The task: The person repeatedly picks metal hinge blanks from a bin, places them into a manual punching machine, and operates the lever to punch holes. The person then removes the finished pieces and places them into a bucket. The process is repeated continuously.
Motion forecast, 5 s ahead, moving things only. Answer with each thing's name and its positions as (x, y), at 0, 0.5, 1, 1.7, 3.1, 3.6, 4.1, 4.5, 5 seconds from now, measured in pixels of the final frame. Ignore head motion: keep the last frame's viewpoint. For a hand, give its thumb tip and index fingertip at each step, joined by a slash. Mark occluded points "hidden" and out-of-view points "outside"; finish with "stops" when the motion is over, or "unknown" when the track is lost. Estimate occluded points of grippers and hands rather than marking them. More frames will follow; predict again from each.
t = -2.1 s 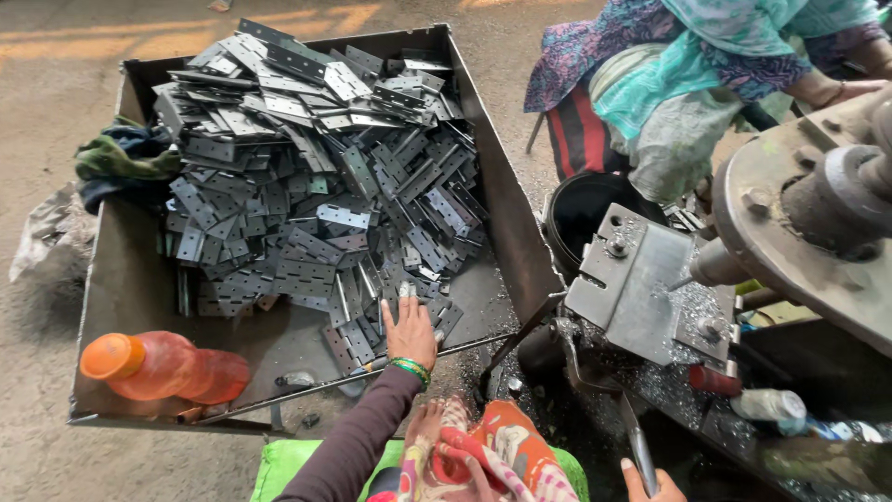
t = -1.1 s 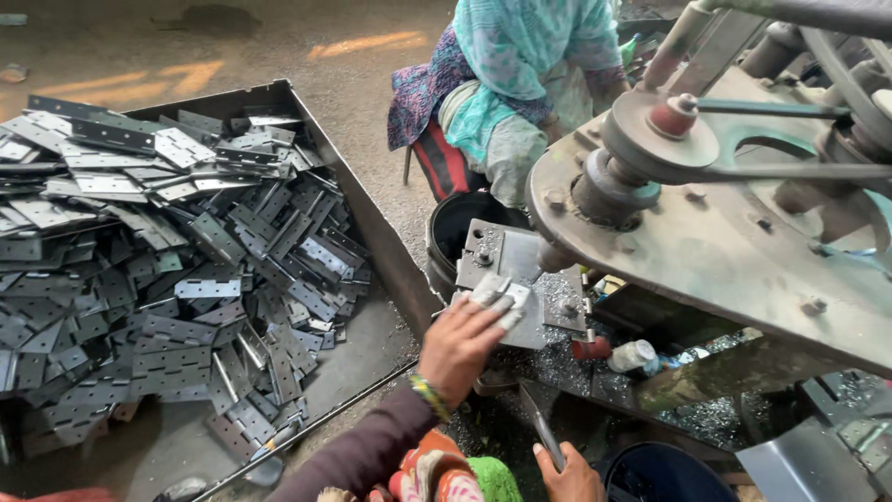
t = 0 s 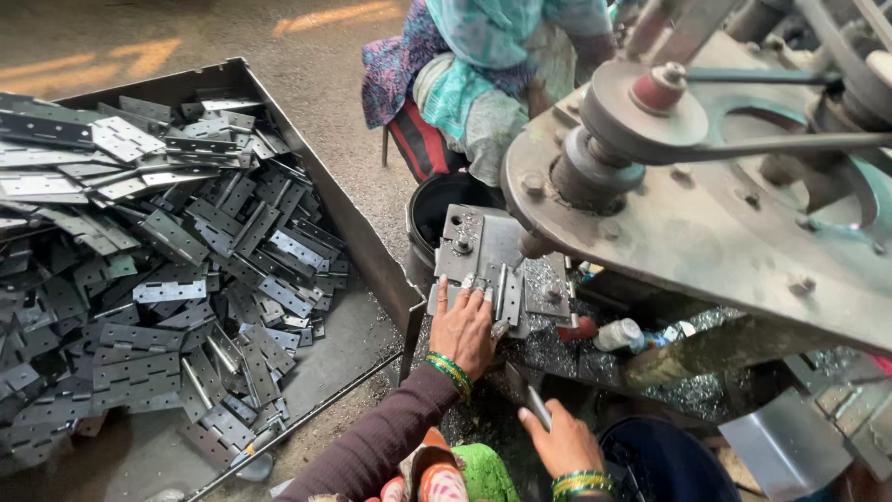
steel hinge: (502, 297) (502, 292) (502, 290) (502, 291) (499, 290) (501, 290) (495, 280) (502, 275) (500, 275)
metal machine lever: (531, 397) (520, 410) (519, 413) (521, 414) (531, 407) (521, 414) (518, 419) (534, 400) (533, 405)
left hand: (494, 334)/(483, 296) (490, 325)/(484, 300) (496, 321)/(488, 297) (501, 324)/(491, 294) (500, 327)/(487, 288) (507, 322)/(493, 287) (490, 314)/(484, 278) (493, 304)/(492, 281) (491, 307)/(490, 291)
right hand: (524, 415)/(543, 423) (514, 423)/(535, 438) (513, 428)/(532, 450) (516, 430)/(534, 444) (527, 425)/(546, 436) (519, 429)/(540, 444) (511, 428)/(522, 442) (531, 419)/(551, 427) (527, 422)/(546, 436)

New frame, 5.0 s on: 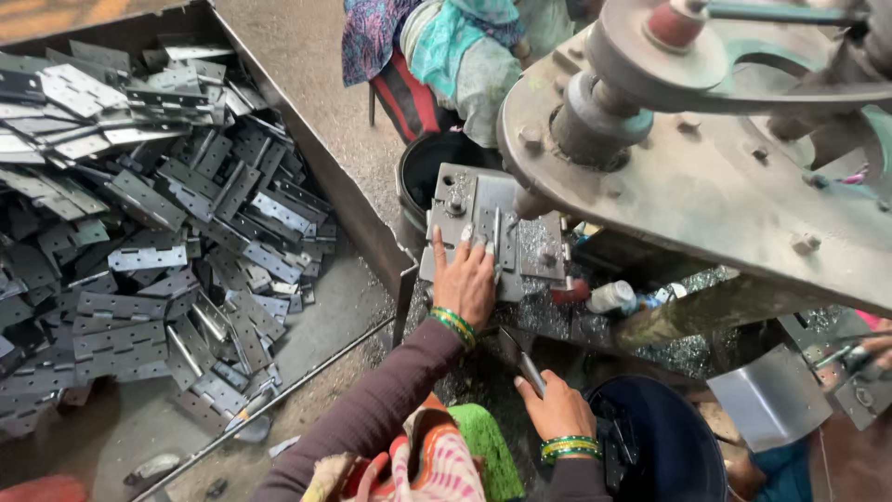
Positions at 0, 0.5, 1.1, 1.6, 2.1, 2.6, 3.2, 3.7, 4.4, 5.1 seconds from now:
steel hinge: (495, 237) (496, 233) (493, 218) (493, 218) (493, 220) (497, 208) (495, 205) (487, 200) (530, 287) (493, 262)
metal machine lever: (527, 367) (515, 374) (521, 371) (516, 377) (512, 382) (528, 366) (531, 369) (524, 384) (531, 370) (524, 361)
left hand: (485, 270)/(484, 254) (485, 263)/(485, 251) (481, 249)/(483, 241) (486, 254)/(488, 253) (483, 255)/(486, 251) (487, 235)/(489, 234) (478, 233)/(484, 231) (482, 219)/(491, 198) (506, 302)/(510, 282) (507, 292)/(488, 239)
right hand: (520, 383)/(539, 396) (509, 383)/(528, 400) (517, 386)/(536, 402) (511, 392)/(531, 416) (508, 389)/(525, 404) (524, 386)/(539, 398) (527, 386)/(543, 402) (519, 395)/(534, 409) (526, 388)/(546, 407) (514, 377)/(543, 382)

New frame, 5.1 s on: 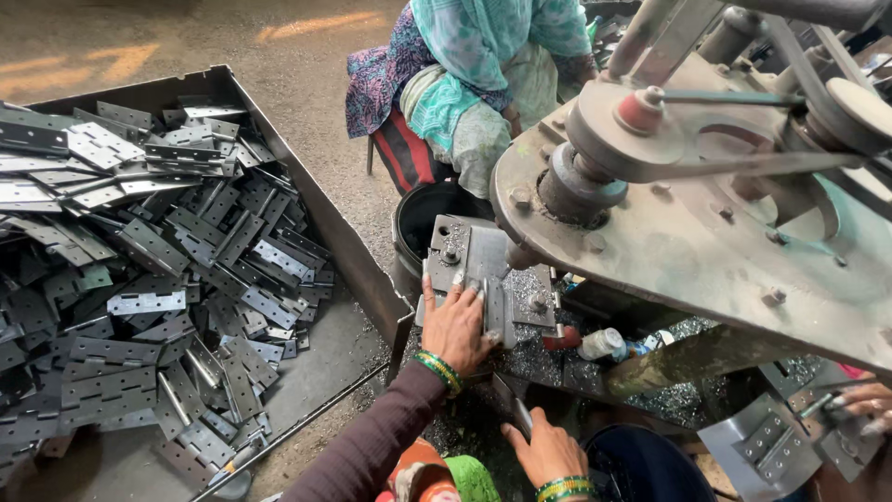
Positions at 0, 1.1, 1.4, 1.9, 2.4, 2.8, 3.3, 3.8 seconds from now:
steel hinge: (486, 310) (488, 304) (490, 287) (489, 289) (489, 278) (488, 270) stops
left hand: (500, 339)/(481, 288) (485, 336)/(479, 287) (488, 318)/(480, 279) (492, 318)/(482, 284) (490, 307)/(483, 279) (485, 300)/(482, 274) (480, 303)/(478, 277) (476, 305)/(474, 287)
right hand: (508, 426)/(536, 431) (508, 432)/(525, 446) (507, 432)/(529, 456) (514, 430)/(529, 444) (516, 433)/(533, 444) (505, 435)/(520, 455) (506, 436)/(525, 453) (510, 435)/(530, 453)

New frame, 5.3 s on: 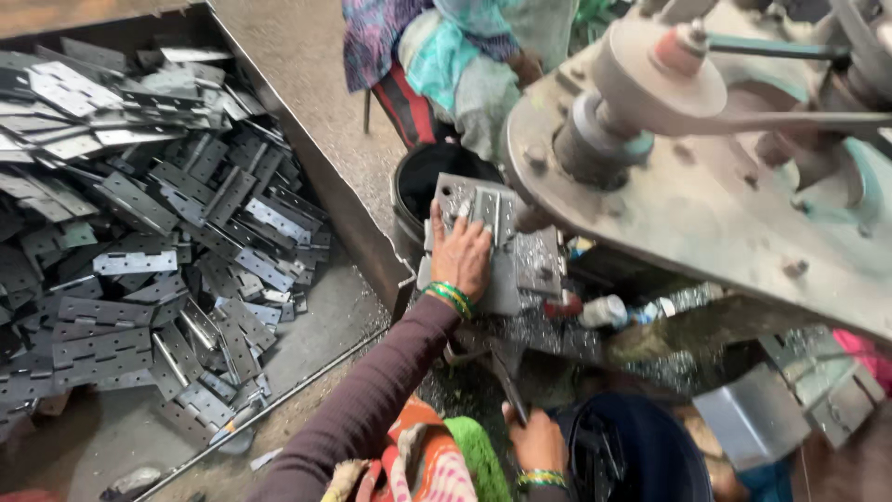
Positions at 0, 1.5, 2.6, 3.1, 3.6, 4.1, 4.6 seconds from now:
steel hinge: hidden hidden hidden (206, 324) (195, 335) (468, 257) (492, 274)
left hand: (480, 246)/(483, 241) (478, 266)/(482, 236) (235, 392)/(176, 379) (255, 338)/(211, 326) (204, 341)/(188, 322) (447, 302)/(465, 264) (492, 313)/(478, 267)

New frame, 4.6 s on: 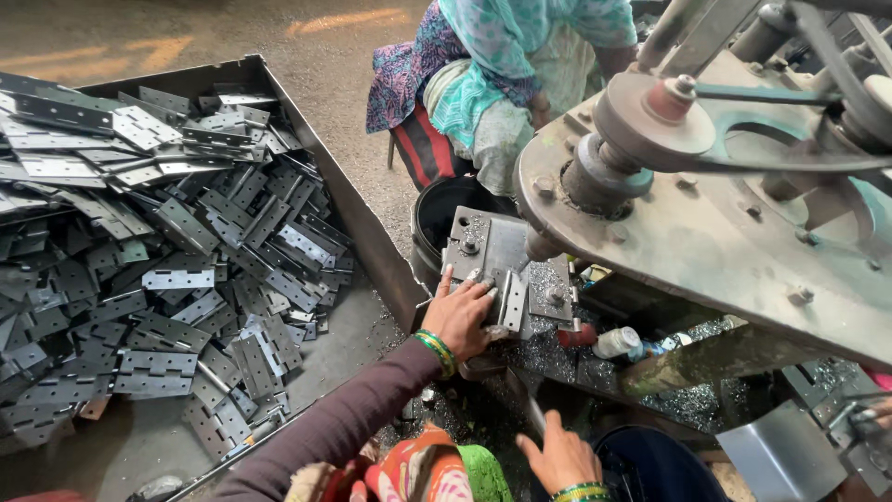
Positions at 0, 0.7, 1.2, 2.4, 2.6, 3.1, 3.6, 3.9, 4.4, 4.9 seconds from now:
steel hinge: (505, 300) (503, 307) (508, 302) (504, 306) (507, 291) (507, 293) (508, 277) (504, 264) stops
left hand: (504, 337)/(491, 292) (512, 349)/(492, 313) (515, 333)/(504, 289) (519, 340)/(491, 287) (514, 326)/(494, 279) (504, 321)/(497, 283) (491, 301)/(498, 276) (494, 289)/(495, 264) (492, 295)/(497, 270) (492, 284)/(498, 266)
right hand: (522, 433)/(548, 427) (505, 422)/(520, 436) (528, 412)/(548, 426) (527, 414)/(547, 427) (528, 416)/(546, 426) (514, 428)/(526, 444) (510, 429)/(527, 449) (523, 429)/(540, 449) (525, 426)/(541, 441) (518, 431)/(535, 452)

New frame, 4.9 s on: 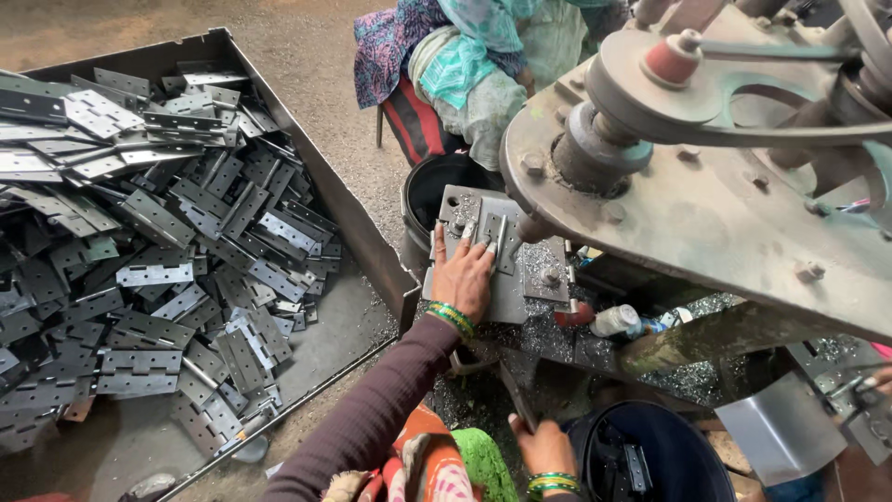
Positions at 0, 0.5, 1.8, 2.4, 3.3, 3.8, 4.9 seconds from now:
steel hinge: (499, 243) (497, 228) (517, 319) (500, 280) (498, 296) (501, 289) (496, 283)
left hand: (483, 268)/(489, 248) (491, 253)/(493, 240) (493, 336)/(506, 316) (516, 333)/(511, 295) (487, 328)/(490, 281) (501, 311)/(485, 276) (500, 320)/(488, 283)

